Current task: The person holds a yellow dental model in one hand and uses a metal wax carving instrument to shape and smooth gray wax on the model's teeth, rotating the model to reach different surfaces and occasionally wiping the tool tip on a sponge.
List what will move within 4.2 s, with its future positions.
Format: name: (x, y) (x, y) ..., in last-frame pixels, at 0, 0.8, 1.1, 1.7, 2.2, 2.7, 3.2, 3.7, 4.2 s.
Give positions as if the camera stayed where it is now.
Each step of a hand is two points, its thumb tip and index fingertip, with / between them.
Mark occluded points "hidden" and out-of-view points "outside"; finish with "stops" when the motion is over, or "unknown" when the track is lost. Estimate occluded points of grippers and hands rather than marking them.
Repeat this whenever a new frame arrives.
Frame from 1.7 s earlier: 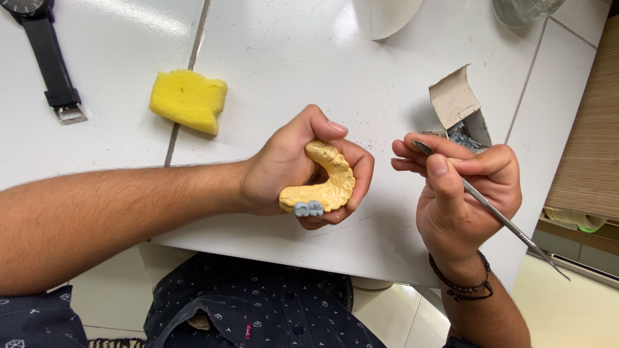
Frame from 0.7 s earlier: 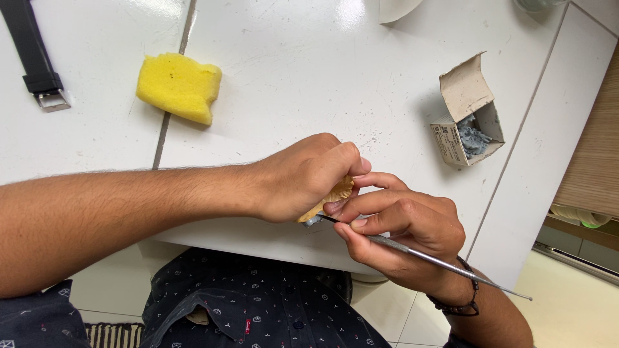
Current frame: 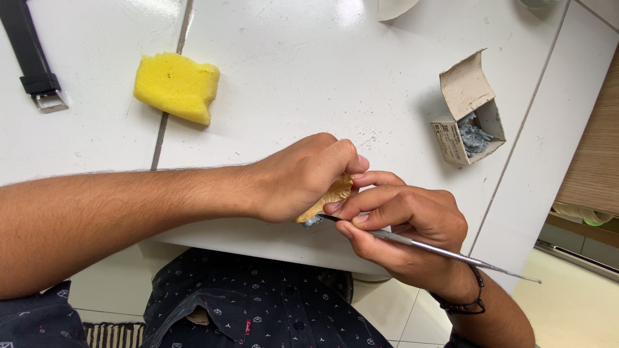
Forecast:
yellow dental model with gray wax teeth: (330, 197) (328, 200) (328, 201) (328, 200) (322, 179) (321, 186) (373, 125) (373, 130) (366, 137)
metal wax carving instrument: (427, 248) (429, 250) (431, 249) (439, 253) (531, 171) (550, 178) (515, 180) (484, 202) (476, 204)
left hand: (350, 157)/(326, 195) (351, 161)/(330, 195) (350, 161)/(328, 195) (350, 158)/(330, 197) (338, 111)/(336, 197) (343, 123)/(331, 208) (361, 121)/(398, 94) (369, 151)/(394, 117) (371, 166)/(396, 122)
right hand: (342, 222)/(367, 226) (342, 229)/(366, 232) (343, 227)/(366, 229) (352, 233)/(375, 237) (477, 123)/(459, 93) (513, 124)/(454, 90) (497, 120)/(446, 115) (405, 150)/(426, 123) (402, 153)/(419, 135)

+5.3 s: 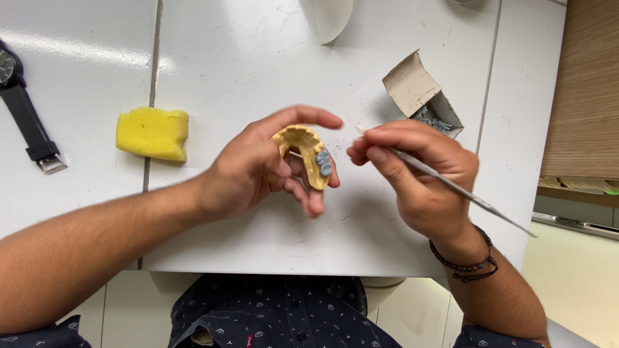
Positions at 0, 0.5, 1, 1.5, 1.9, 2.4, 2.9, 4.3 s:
yellow dental model with gray wax teeth: (309, 151) (323, 136) (330, 137) (326, 147) (327, 151) (330, 193) (318, 166) (314, 170)
metal wax carving instrument: (445, 181) (411, 200) (435, 180) (441, 182) (417, 199) (434, 230) (439, 202) (421, 228)
left hand: (284, 167)/(336, 136) (301, 120)/(332, 109) (313, 141)/(325, 105) (311, 129)/(332, 126) (313, 142)/(328, 130) (316, 184)/(323, 166) (325, 178)/(337, 142) (317, 171)/(326, 160)
right hand: (372, 152)/(367, 139) (346, 157)/(356, 139) (362, 142)/(372, 121) (368, 146)/(380, 118) (349, 154)/(363, 128) (352, 208)/(375, 176) (382, 161)/(384, 144) (344, 178)/(362, 177)

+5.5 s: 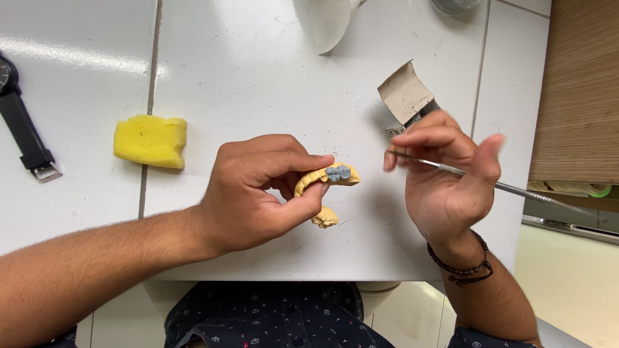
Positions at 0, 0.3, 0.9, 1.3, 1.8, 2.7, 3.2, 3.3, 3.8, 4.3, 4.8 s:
yellow dental model with gray wax teeth: (319, 180) (321, 177) (323, 182) (323, 182) (327, 162) (328, 161) (330, 162) (335, 166) (314, 165) (321, 165) (321, 158)
metal wax carving instrument: (491, 184) (440, 187) (417, 206) (416, 206) (417, 195) (402, 201) (406, 197) (405, 193) (392, 200) (398, 201) (396, 195)
left hand: (320, 187)/(332, 165) (320, 185)/(331, 164) (323, 189)/(337, 165) (323, 190)/(335, 166) (320, 173)/(330, 147) (313, 164)/(329, 147) (325, 180)/(332, 143) (327, 183)/(341, 141) (329, 190)/(311, 142) (327, 182)/(305, 151) (327, 181)/(309, 150)
right hand: (488, 137)/(406, 148) (392, 153)/(393, 138) (356, 185)/(368, 163) (356, 184)/(367, 161) (357, 176)/(373, 148) (350, 172)/(364, 149) (358, 159)/(366, 145) (361, 154)/(367, 141) (337, 187)/(337, 159) (340, 185)/(350, 162) (337, 180)/(351, 158)

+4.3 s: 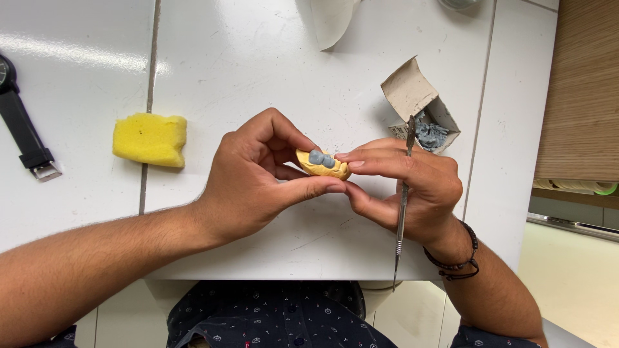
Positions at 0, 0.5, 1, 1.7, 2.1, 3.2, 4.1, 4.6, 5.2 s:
yellow dental model with gray wax teeth: (324, 164) (325, 158) (326, 152) (333, 152) (330, 161) (335, 142) stops
metal wax carving instrument: (402, 201) (401, 195) (402, 190) (403, 191) (404, 195) (447, 197) (413, 224) (420, 230) (421, 227)
left hand: (330, 183)/(308, 150) (330, 181)/(312, 149) (329, 177)/(315, 145) (329, 181)/(323, 124) (331, 185)/(329, 150) (336, 185)/(339, 148) (336, 187)/(340, 151) (342, 198)/(345, 154) (339, 189)/(341, 151)
right hand: (343, 185)/(354, 161) (340, 180)/(355, 158) (339, 176)/(355, 156) (343, 173)/(359, 158) (345, 178)/(358, 156) (430, 174)/(381, 166) (348, 179)/(366, 183) (358, 190)/(386, 185) (358, 183)/(377, 185)

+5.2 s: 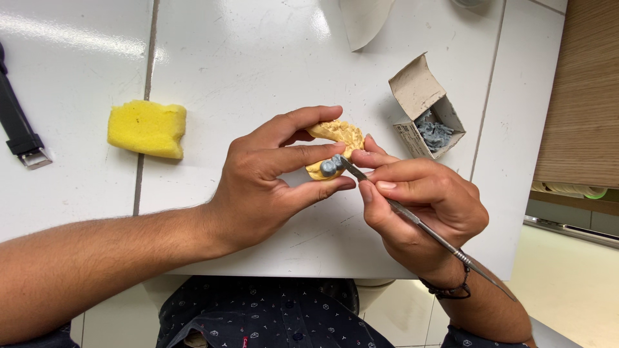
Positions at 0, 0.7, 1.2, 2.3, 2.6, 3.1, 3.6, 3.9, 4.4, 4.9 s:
yellow dental model with gray wax teeth: (343, 143) (342, 143) (343, 143) (338, 156) (343, 149) stops
metal wax carving instrument: (427, 229) (423, 225) (424, 225) (442, 213) (433, 232) (433, 226) (433, 226) (432, 225) (429, 225) (425, 226)
left hand: (344, 188)/(347, 149) (339, 186)/(343, 151) (341, 184)/(344, 151) (344, 191)/(348, 165) (342, 190)/(342, 158) stops
right hand: (364, 182)/(384, 185) (359, 178)/(377, 187) (360, 177)/(375, 183) (381, 171)/(399, 174) (365, 180)/(383, 188) (364, 180)/(381, 190) (362, 182)/(378, 190) stops

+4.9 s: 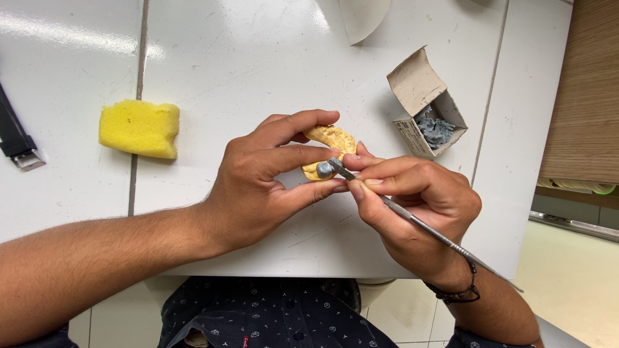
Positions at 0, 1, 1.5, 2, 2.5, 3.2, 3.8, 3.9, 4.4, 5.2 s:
yellow dental model with gray wax teeth: (339, 147) (339, 148) (341, 163) (342, 169) (342, 150) stops
metal wax carving instrument: (426, 227) (428, 232) (476, 198) (502, 189) (456, 210) (443, 223) (439, 243) (441, 243) (442, 237) (444, 228)
left hand: (337, 191)/(336, 157) (338, 192)/(337, 158) (343, 198)/(346, 171) (342, 209)/(344, 178) (341, 189)/(345, 154) (336, 189)/(344, 151) (334, 193)/(344, 155) stops
right hand: (357, 183)/(372, 189) (360, 181)/(376, 187) (426, 157)/(437, 162) (453, 143)/(433, 123) (445, 186)/(391, 176) (364, 191)/(384, 181) (364, 196)/(387, 197) (364, 198)/(386, 201) (364, 189)/(386, 199) (367, 187)/(387, 194)

